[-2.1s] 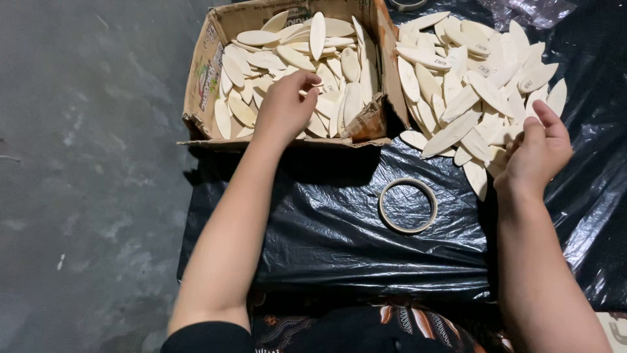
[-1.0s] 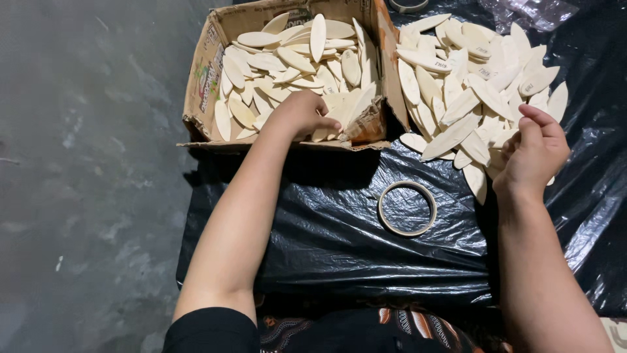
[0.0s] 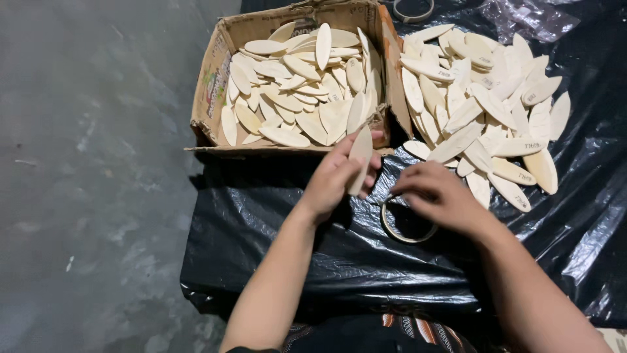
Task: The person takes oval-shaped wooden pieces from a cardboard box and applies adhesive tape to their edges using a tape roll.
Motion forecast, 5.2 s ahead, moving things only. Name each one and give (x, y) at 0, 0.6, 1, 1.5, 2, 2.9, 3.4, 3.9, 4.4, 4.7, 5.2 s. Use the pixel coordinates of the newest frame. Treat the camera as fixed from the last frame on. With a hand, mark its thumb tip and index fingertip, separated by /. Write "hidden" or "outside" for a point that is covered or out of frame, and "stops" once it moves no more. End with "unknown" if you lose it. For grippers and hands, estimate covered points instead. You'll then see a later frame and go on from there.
roll of cream adhesive tape: (409, 218) (465, 202) (443, 204) (428, 211) (430, 215) (437, 214) (424, 224) (423, 226) (427, 227) stops
oval wooden piece with carved slits: (360, 160) (387, 179) (391, 180) (377, 181) (378, 187) (395, 176) (399, 178) (403, 178) stops
left hand: (361, 161)/(375, 135) (389, 190)/(392, 140) (399, 179)/(405, 176) (397, 180)/(395, 180) (401, 185)/(398, 187) (396, 177)/(410, 164) (404, 180)/(411, 163) (406, 181)/(415, 166) (406, 182)/(416, 164) (405, 182)/(416, 165) (410, 185)/(420, 171)
right hand: (404, 198)/(393, 188) (442, 179)/(453, 144) (425, 180)/(433, 166) (412, 190)/(416, 177) (414, 197)/(415, 189) (424, 171)/(421, 169) (415, 179)/(418, 172) (414, 180)/(415, 175) (416, 176)/(418, 174) (419, 177)/(419, 174) (418, 180)/(418, 180)

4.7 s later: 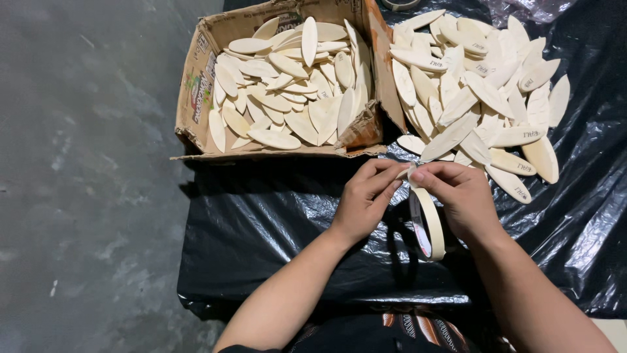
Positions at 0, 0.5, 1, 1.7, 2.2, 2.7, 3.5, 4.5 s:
roll of cream adhesive tape: (426, 223) (429, 225) (416, 226) (426, 219) (407, 224) (408, 225) (394, 214) (404, 216)
oval wooden piece with carved slits: (398, 176) (401, 178) (402, 182) (391, 176) (394, 178) (395, 179) (385, 176) (383, 171)
left hand: (400, 180)/(409, 163) (404, 184)/(413, 169) (398, 184)/(415, 171) (389, 176)/(399, 159) (396, 180)/(405, 163) (399, 183)/(406, 165) (391, 172)/(390, 162) (375, 164)/(373, 160)
right hand: (414, 173)/(414, 170) (413, 176)/(414, 177) (409, 179)/(412, 181) (410, 180)/(412, 177) (407, 182)/(405, 181) (409, 183)/(410, 189) (401, 181)/(401, 179) (396, 197)/(396, 185)

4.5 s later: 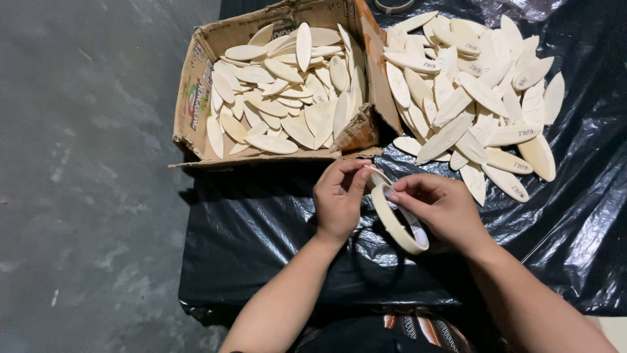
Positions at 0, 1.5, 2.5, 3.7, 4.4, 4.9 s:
left hand: (369, 167)/(367, 164) (380, 176)/(379, 165) (362, 169)/(372, 164) (374, 176)/(378, 169) (379, 181)/(381, 172) (382, 181)/(386, 173)
right hand: (391, 199)/(391, 188) (398, 196)/(399, 179) (395, 199)/(392, 184) (399, 196)/(397, 177) stops

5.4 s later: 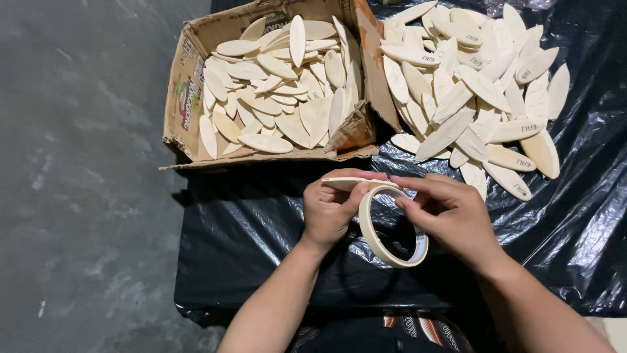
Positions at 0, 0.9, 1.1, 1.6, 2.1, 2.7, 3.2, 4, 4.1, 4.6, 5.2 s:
roll of cream adhesive tape: (394, 226) (397, 224) (400, 225) (399, 216) (401, 226) (402, 229) (406, 230) (406, 229) (402, 227) (405, 230) (412, 224)
oval wooden piece with carved slits: (357, 183) (357, 181) (355, 183) (357, 176) (355, 184) (347, 188) (346, 188) (346, 189) (342, 189) (344, 185) (347, 187)
left hand: (374, 183)/(374, 171) (376, 181)/(375, 171) (377, 183)/(374, 173) (378, 176)/(379, 167) (379, 182)/(383, 174) (375, 186)/(375, 177) (369, 184)/(372, 177) (384, 189)/(381, 175) (381, 187)/(380, 176) (361, 180)/(374, 178) (372, 184)/(377, 168)
right hand: (401, 201)/(397, 178) (405, 200)/(399, 176) (407, 201)/(400, 179) (404, 194)/(398, 175) (404, 203)/(393, 184) (408, 204)/(396, 181) (411, 202)/(393, 176) (414, 206)/(396, 184) (412, 205)/(393, 182) (415, 211)/(395, 183) (421, 203)/(398, 185)

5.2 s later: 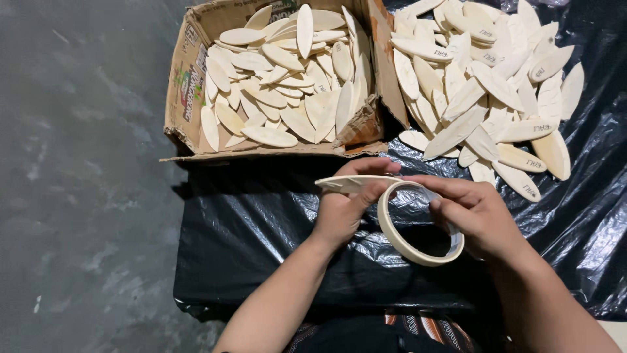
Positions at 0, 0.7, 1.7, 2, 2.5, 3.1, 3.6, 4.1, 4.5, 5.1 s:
roll of cream adhesive tape: (420, 224) (425, 227) (419, 228) (401, 210) (411, 212) (416, 210) (423, 203) (421, 202) (415, 197) (419, 201)
oval wooden piece with carved slits: (357, 183) (355, 181) (344, 186) (325, 181) (329, 179) (335, 176) (343, 168) (339, 170) (338, 171) (362, 176)
left hand: (383, 182)/(388, 165) (376, 182)/(387, 176) (383, 184)/(386, 181) (365, 173)/(364, 169) (361, 171)/(361, 173) (367, 176)/(368, 170) (377, 181)/(383, 176) (370, 176)/(373, 178) (372, 180)/(375, 179) (398, 190)/(393, 185)
right hand: (431, 202)/(407, 183) (432, 203)/(412, 179) (428, 208)/(403, 185) (447, 250)/(398, 193) (427, 248)/(448, 240) (437, 246)/(450, 240) (447, 234)/(456, 233) (451, 223)/(449, 238) (452, 213)/(426, 222) (401, 207)/(394, 187)

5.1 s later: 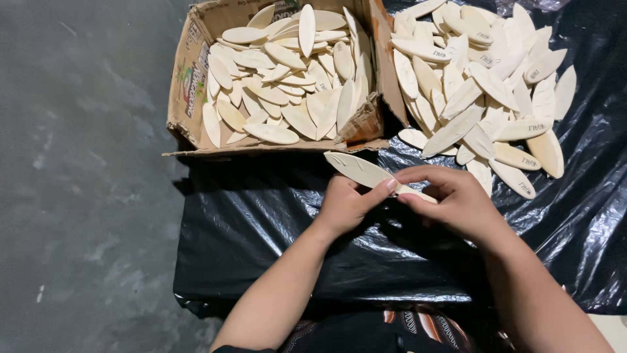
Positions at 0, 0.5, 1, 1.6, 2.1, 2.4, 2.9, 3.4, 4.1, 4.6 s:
roll of cream adhesive tape: (418, 196) (424, 189) (425, 194) (414, 234) (410, 205) (414, 202) (422, 211) (429, 230) (429, 212) (442, 249)
oval wooden piece with carved slits: (362, 172) (359, 168) (361, 181) (364, 206) (347, 175) (365, 177) (394, 183) (394, 223) (391, 203) (395, 211)
left hand: (397, 185)/(392, 181) (392, 177)/(391, 173) (403, 185)/(399, 175) (413, 204)/(409, 201) (390, 176)/(393, 179) (379, 171)/(405, 174) (411, 209)/(406, 154) (407, 202)/(411, 192) (401, 196)/(409, 180) (404, 206)/(412, 191)
right hand: (400, 202)/(393, 182) (405, 186)/(399, 178) (407, 181)/(402, 178) (405, 196)/(405, 206) (408, 182)/(405, 189) (401, 194)/(405, 192) (411, 185)/(416, 190) (407, 221)/(418, 224) (415, 186)/(420, 205) (423, 197)/(433, 224)

